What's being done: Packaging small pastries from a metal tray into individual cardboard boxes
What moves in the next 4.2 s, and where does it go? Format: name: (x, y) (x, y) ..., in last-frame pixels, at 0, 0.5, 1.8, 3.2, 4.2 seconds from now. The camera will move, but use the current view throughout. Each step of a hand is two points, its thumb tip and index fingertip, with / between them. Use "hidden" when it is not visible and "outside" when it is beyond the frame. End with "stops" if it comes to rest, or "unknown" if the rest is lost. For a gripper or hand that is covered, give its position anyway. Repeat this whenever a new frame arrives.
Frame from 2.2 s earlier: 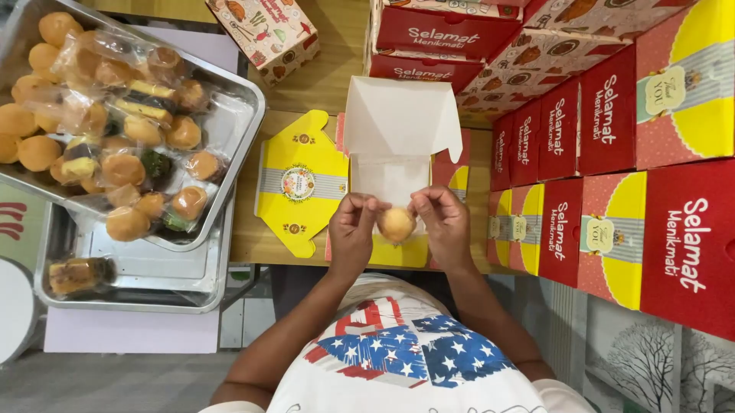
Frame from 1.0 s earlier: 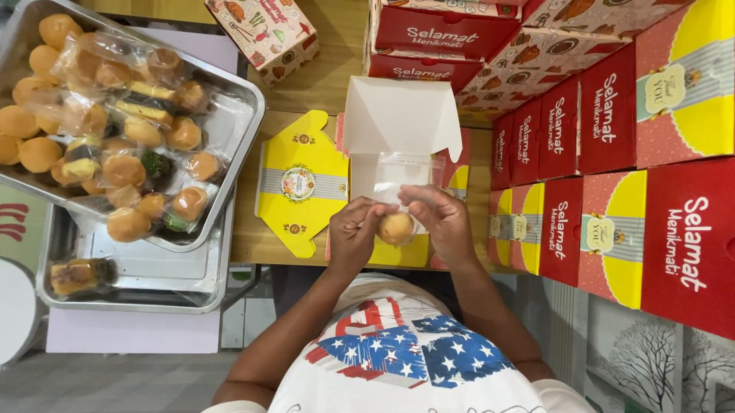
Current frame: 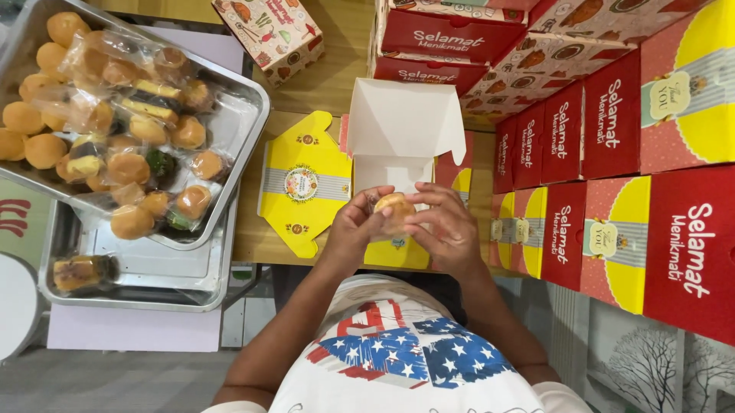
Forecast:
golden bun in clear wrapper: (394, 211) (399, 219) (389, 221) (370, 181) (371, 179)
brown pastry in clear wrapper: (207, 164) (207, 164) (207, 164) (207, 164) (223, 138)
left hand: (390, 212)/(391, 187) (390, 214)/(398, 195) (364, 200)/(386, 204) (320, 186)/(329, 175) (233, 149)/(196, 120)
right hand: (404, 228)/(407, 221) (408, 216)/(410, 207) (407, 209)/(396, 206) (389, 201)/(379, 197) (401, 206)/(393, 192)

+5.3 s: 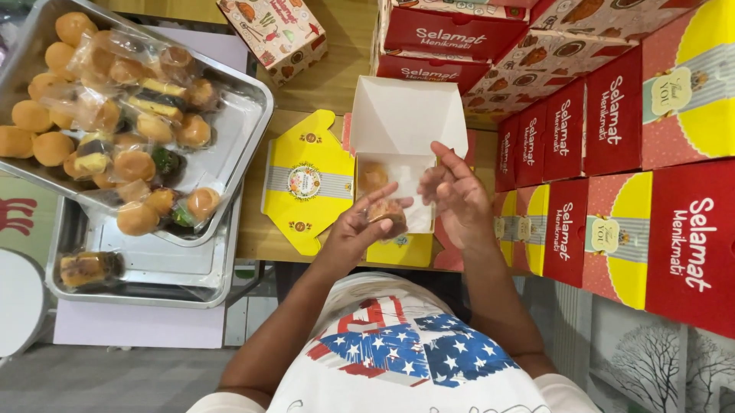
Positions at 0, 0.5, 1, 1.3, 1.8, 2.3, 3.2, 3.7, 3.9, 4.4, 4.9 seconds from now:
brown pastry in clear wrapper: (387, 217) (390, 205) (388, 207) (377, 210) (396, 206) (404, 202) (396, 217) (400, 219) (409, 210) (390, 201) (401, 214)
left hand: (389, 224)/(393, 183) (366, 194)/(382, 187) (354, 188)/(369, 193) (342, 190)/(355, 195) (341, 177)/(343, 167) (404, 215)/(391, 186) (389, 194)/(391, 197) (388, 195)/(389, 206) (387, 196)/(406, 199) (384, 205)/(384, 172) (397, 221)/(403, 188)
right hand: (443, 187)/(439, 144) (436, 182)/(441, 178) (439, 184)/(444, 185) (429, 196)/(433, 193) (442, 195)/(447, 195) (448, 191)/(450, 175) (414, 204)/(406, 190) (418, 199)/(409, 189) (417, 201)/(415, 193) (406, 241)/(402, 233) (418, 204)/(417, 201)

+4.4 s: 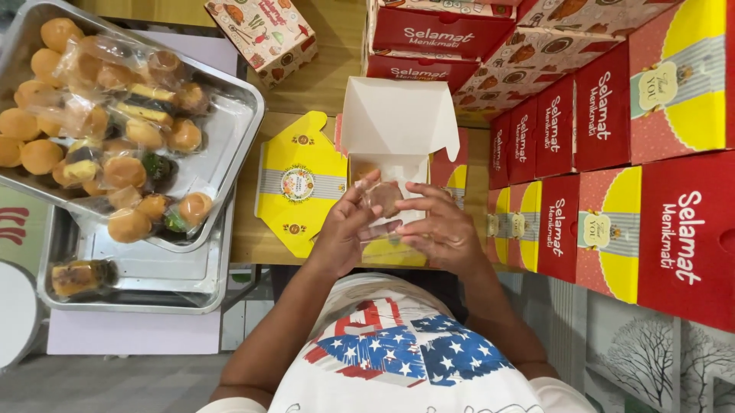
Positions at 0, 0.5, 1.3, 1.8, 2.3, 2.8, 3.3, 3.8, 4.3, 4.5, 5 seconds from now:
brown pastry in clear wrapper: (385, 200) (395, 213) (393, 212) (388, 214) (372, 204) (366, 211) (369, 213) (367, 211) hidden hidden hidden
golden bun in clear wrapper: (194, 209) (194, 209) (194, 209) (194, 209) (194, 209) (194, 209) (217, 196) (239, 184) (380, 217) (384, 220) (388, 216)
left hand: (378, 204)/(379, 171) (391, 219)/(397, 186) (380, 201)/(387, 186) (379, 207)/(386, 199) (332, 182)/(339, 165) (335, 183)/(343, 167) (245, 184)/(218, 164) (253, 177)/(230, 151) (372, 202)/(386, 174) (371, 209)/(389, 177) (374, 221)/(382, 169)
right hand: (401, 240)/(397, 232) (412, 202)/(411, 199) (408, 201)/(409, 195) (400, 211)/(401, 205) (389, 212)/(386, 206) (379, 225)/(379, 227) (388, 227)/(379, 229) (388, 221)/(375, 210) (397, 209)/(394, 190) (394, 214)/(392, 195) (399, 199)/(396, 187)

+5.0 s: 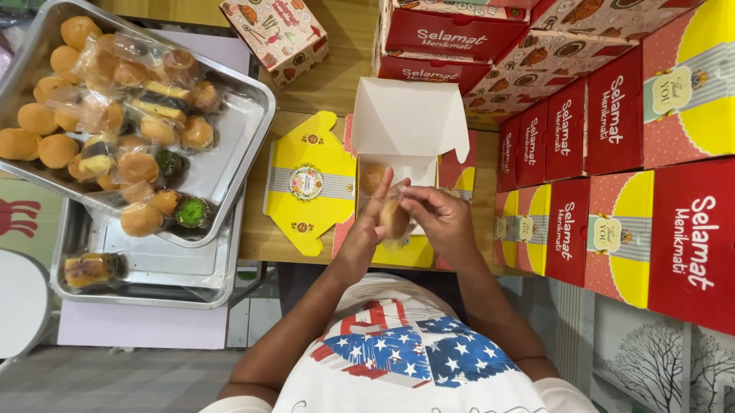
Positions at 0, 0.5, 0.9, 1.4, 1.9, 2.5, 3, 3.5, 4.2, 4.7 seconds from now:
golden bun in clear wrapper: (394, 217) (398, 224) (385, 209) (401, 219) (410, 203) (415, 223) (403, 210) (386, 212) stops
left hand: (381, 222)/(389, 171) (402, 240)/(383, 168) (400, 220)/(380, 189) (383, 202)/(385, 214) (413, 228)/(410, 227) (396, 209)/(397, 195) (385, 192)/(387, 203) (364, 182)/(372, 196) (352, 184)/(358, 204) (375, 183)/(374, 198)
right hand: (405, 201)/(402, 189) (415, 200)/(417, 188) (478, 218)/(430, 161) (436, 194)/(412, 187) (447, 183)/(428, 174) (423, 195)/(416, 193) (429, 192)/(454, 172) (418, 196)/(414, 189) (405, 214)/(404, 206) (408, 224)/(405, 186)

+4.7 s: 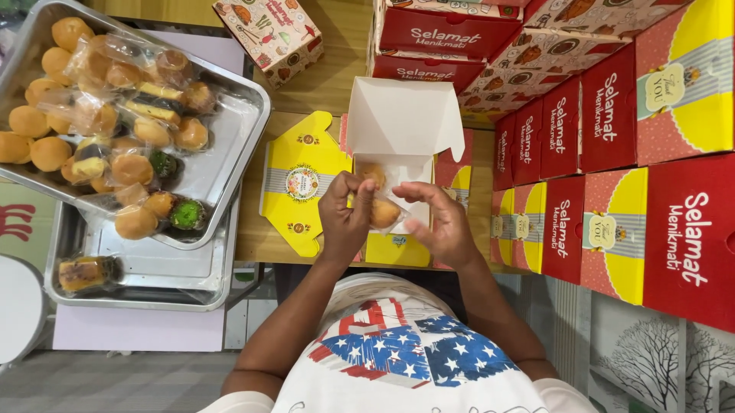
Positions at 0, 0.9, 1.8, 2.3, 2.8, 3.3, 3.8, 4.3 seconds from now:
golden bun in clear wrapper: (382, 213) (404, 187) (415, 193) (409, 196) (409, 198) (409, 198) hidden hidden
left hand: (370, 181)/(369, 197) (402, 199)/(391, 169) (423, 199)/(414, 167) (406, 203)/(400, 184) (376, 154)/(363, 127) (351, 195)/(360, 157) (356, 207)/(351, 165) (361, 213)/(356, 168)
right hand: (404, 222)/(401, 184) (401, 203)/(423, 165) (478, 186)/(497, 157) (469, 180)/(483, 151) (469, 134)/(474, 121) (448, 187)/(439, 162) (435, 195)/(442, 164) (423, 211)/(438, 177)

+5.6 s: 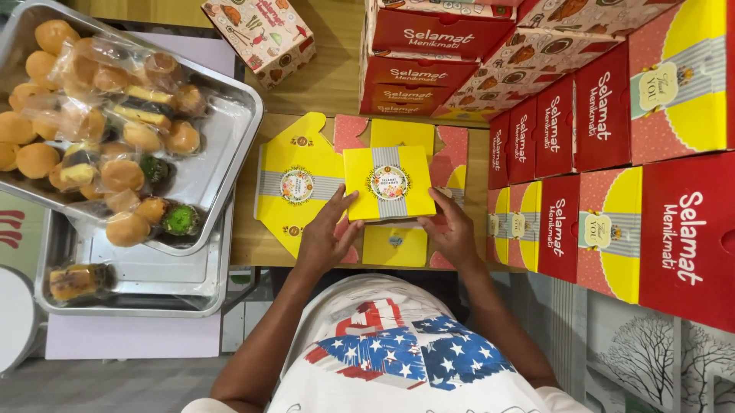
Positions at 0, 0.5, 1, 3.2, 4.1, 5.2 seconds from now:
cream food-patterned cardboard box: (261, 37) (261, 37) (261, 37) (261, 37) (259, 28) (382, 190)
left hand: (361, 225)/(356, 192) (355, 224)/(353, 219) (378, 218)/(360, 179) (275, 45)/outside (280, 110)/(242, 3) (365, 226)/(343, 186)
right hand: (417, 223)/(429, 191) (423, 226)/(424, 215) (429, 224)/(433, 215) (421, 220)/(423, 205) (407, 217)/(412, 195) (388, 224)/(384, 206)

